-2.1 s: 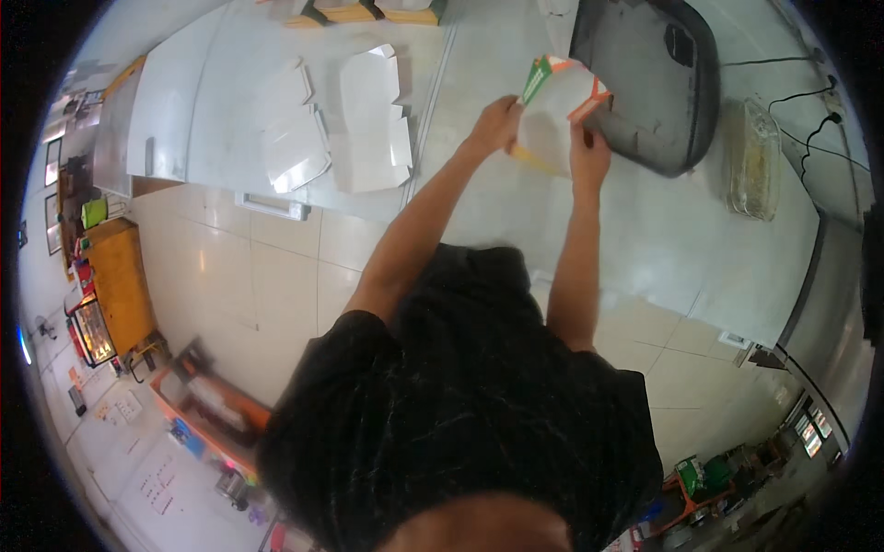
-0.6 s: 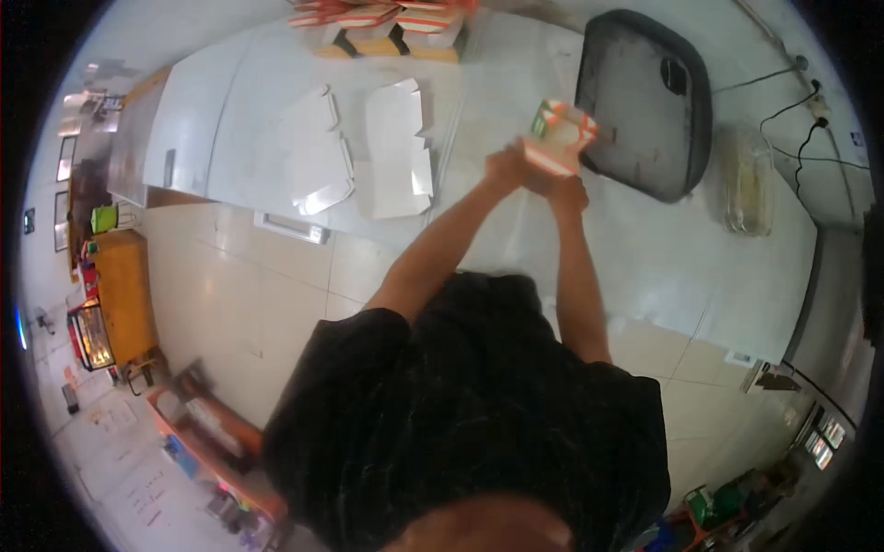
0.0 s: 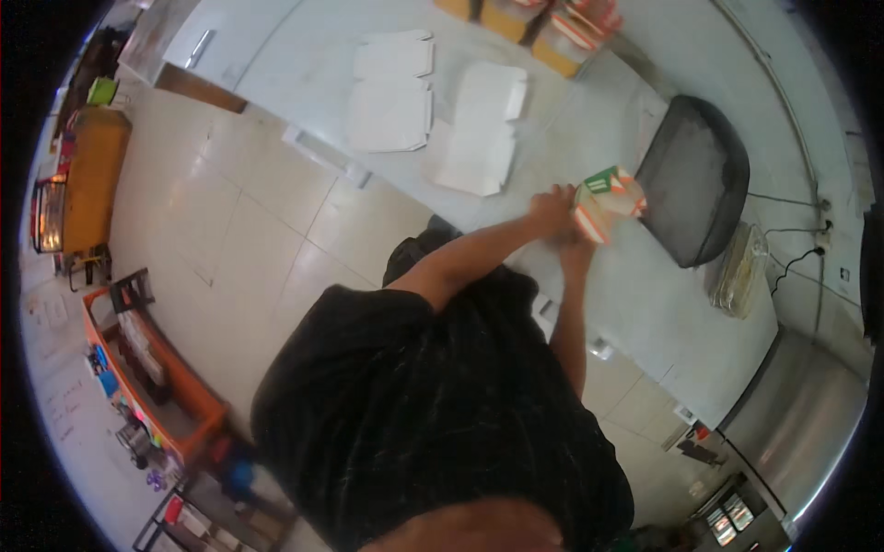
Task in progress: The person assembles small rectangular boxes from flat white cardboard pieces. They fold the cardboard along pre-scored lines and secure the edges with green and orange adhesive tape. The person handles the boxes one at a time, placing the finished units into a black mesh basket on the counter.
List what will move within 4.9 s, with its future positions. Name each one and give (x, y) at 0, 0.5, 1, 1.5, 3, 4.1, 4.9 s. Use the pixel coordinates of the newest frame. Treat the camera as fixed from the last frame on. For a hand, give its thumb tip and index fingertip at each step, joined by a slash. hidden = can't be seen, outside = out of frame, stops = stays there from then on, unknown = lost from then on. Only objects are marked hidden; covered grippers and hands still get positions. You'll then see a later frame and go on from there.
green and orange printed cardboard box: (481, 128) (482, 131) (484, 124) (485, 122) (452, 117) (416, 114) (393, 126)
left hand: (570, 216)/(567, 190) (457, 191)/(459, 162) (441, 178)/(452, 154) (441, 173)/(454, 153) (448, 172)/(449, 166) (451, 176)/(456, 162) (442, 181)/(448, 160)
right hand: (569, 233)/(582, 227) (485, 202)/(500, 176) (479, 186)/(481, 154) (480, 182)/(483, 155) (473, 170)/(472, 159) (460, 176)/(461, 170) (452, 183)/(452, 175)

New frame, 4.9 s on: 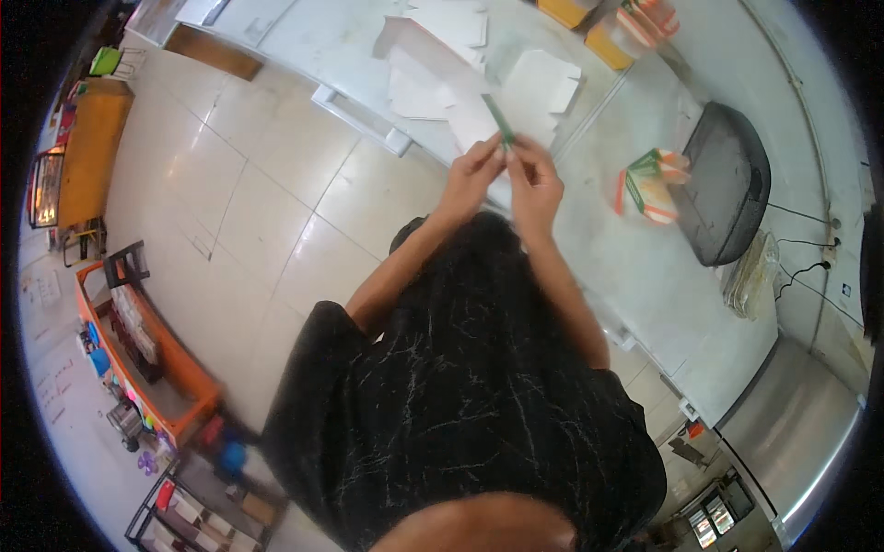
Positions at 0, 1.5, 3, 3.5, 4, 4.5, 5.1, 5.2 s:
green and orange printed cardboard box: (450, 91) (496, 150) (515, 190) (517, 198) (528, 196) (542, 228) (523, 202) (523, 204)
left hand: (498, 154)/(504, 134) (525, 162)/(527, 157) (551, 195)/(541, 167) (556, 198)/(550, 178) (556, 228)/(562, 217) (538, 195)/(537, 178) (533, 198)/(530, 182) (533, 200)/(533, 184)
right hand: (511, 157)/(512, 149) (556, 189)/(556, 176) (581, 202)/(585, 196) (580, 204)/(585, 193) (566, 214)/(579, 188) (579, 208)/(580, 196) (561, 208)/(556, 197) (562, 207)/(558, 195)

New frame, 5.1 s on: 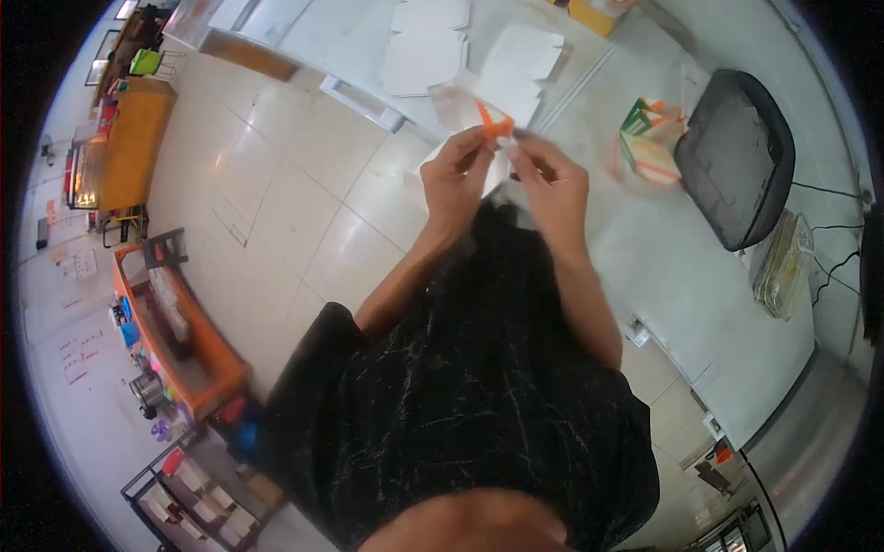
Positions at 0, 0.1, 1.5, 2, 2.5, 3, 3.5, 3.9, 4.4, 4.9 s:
green and orange printed cardboard box: (478, 149) (477, 150) (464, 160) (445, 148) (456, 125) (462, 115) (466, 81) (460, 102) (466, 89) (463, 71)
left hand: (491, 146)/(489, 131) (491, 148)/(491, 133) (493, 168)/(490, 134) (464, 154)/(456, 132) (467, 207)/(477, 203) (474, 176)/(472, 172) (488, 164)/(487, 149) (500, 170)/(499, 153) (507, 163)/(509, 145) (500, 138)/(502, 122)
right hand: (515, 149)/(512, 141) (515, 147)/(512, 138) (502, 145)/(505, 135) (487, 167)/(470, 148) (530, 116)/(515, 134) (505, 163)/(500, 161) (506, 154)/(513, 137) (515, 153)/(522, 136) (522, 144)/(527, 128) (514, 119)/(520, 104)

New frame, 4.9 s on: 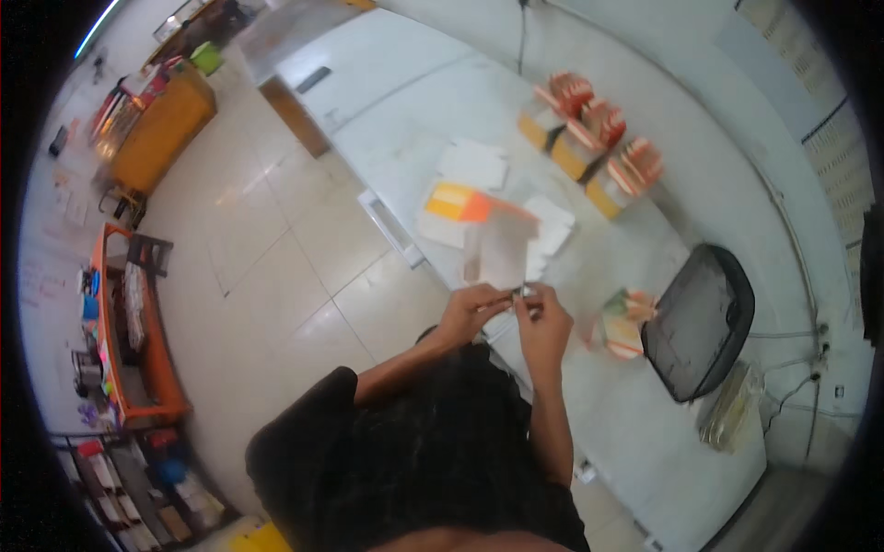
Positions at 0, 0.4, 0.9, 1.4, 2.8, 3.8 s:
green and orange printed cardboard box: (492, 244) (496, 218) (506, 226) (492, 230) (494, 252) (473, 263)
left hand: (504, 305)/(509, 293) (501, 280)/(509, 268) (502, 289)/(511, 281) (504, 286)/(512, 275) (488, 287)/(492, 270) (481, 276)/(486, 270)
right hand: (521, 297)/(528, 285) (517, 271)/(527, 264) (517, 281)/(527, 276) (518, 283)/(525, 278) (519, 262)/(521, 265) (491, 270)/(495, 270)

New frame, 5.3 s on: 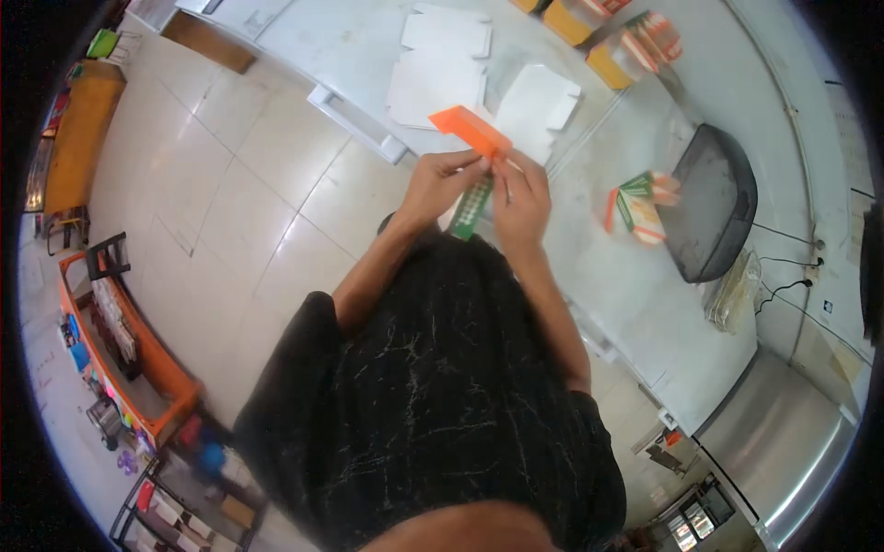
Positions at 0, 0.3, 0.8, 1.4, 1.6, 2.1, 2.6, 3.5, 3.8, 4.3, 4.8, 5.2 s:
nested stack of folded printed boxes: (639, 207) (639, 207) (639, 207) (639, 207) (639, 207) (639, 207) (639, 207) (639, 207) (639, 207) (639, 207) (639, 207) (640, 181)
green and orange printed cardboard box: (474, 168) (474, 154) (468, 200) (470, 186) (468, 185) (470, 175) (457, 143) (548, 227) (549, 253) (602, 266) (639, 301) (635, 240)
left hand: (484, 164)/(492, 155) (487, 178)/(489, 167) (478, 149)/(479, 138) (482, 151)/(482, 144) (483, 153)/(482, 145) (483, 150)/(486, 139) (480, 153)/(484, 137) (495, 257)/(493, 249) (540, 193)/(536, 186) (592, 193)/(587, 190) (598, 207)/(621, 187) (609, 195)/(619, 180)
right hand: (499, 170)/(500, 162) (496, 161)/(510, 141) (507, 157)/(508, 138) (506, 148)/(504, 132) (501, 150)/(501, 135) (504, 151)/(507, 138) (521, 168)/(512, 143) (572, 176)/(564, 169) (559, 204)/(548, 205) (597, 245)/(586, 238) (641, 279)/(635, 277) (633, 217)/(629, 208)

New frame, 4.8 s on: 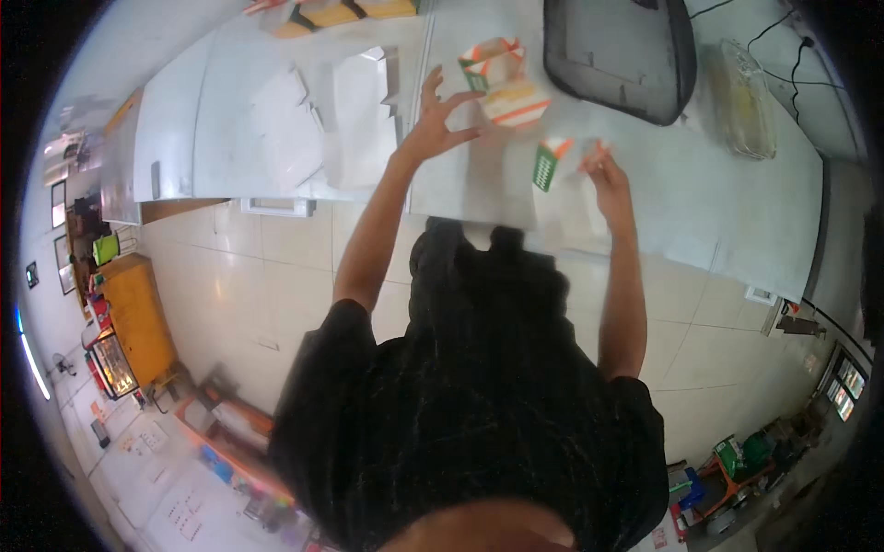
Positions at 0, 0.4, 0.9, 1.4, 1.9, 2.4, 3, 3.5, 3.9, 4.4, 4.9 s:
nested stack of folded printed boxes: (503, 87) (503, 67) (515, 122) (523, 144) (522, 146) (520, 122) (538, 69) stops
green and orange printed cardboard box: (570, 192) (540, 127) (531, 125) (522, 132) (523, 157) (522, 133) (535, 80) stops
flat white cardboard box blank: (362, 117) (362, 117) (362, 117) (362, 117) (362, 117) (362, 117) (370, 115) (369, 105) (365, 111) (334, 121) (351, 103)
left hand: (476, 126)/(475, 91) (494, 103)/(492, 81) (489, 116)/(471, 99) (481, 121)/(488, 115) (499, 150)/(491, 127) (499, 132)/(493, 111) (396, 177)/(391, 151) (399, 166)/(399, 147) (393, 150)/(395, 144) (370, 159)/(372, 148) (374, 140)/(373, 134)
right hand: (584, 161)/(579, 163) (534, 104)/(527, 97) (539, 105)/(536, 100) (531, 113)/(539, 110) (531, 143)/(547, 128) (544, 149)/(558, 138) (552, 103)/(562, 103) (562, 123)/(574, 131) (464, 137)/(467, 141) (409, 121)/(420, 127) (420, 130)/(426, 127)

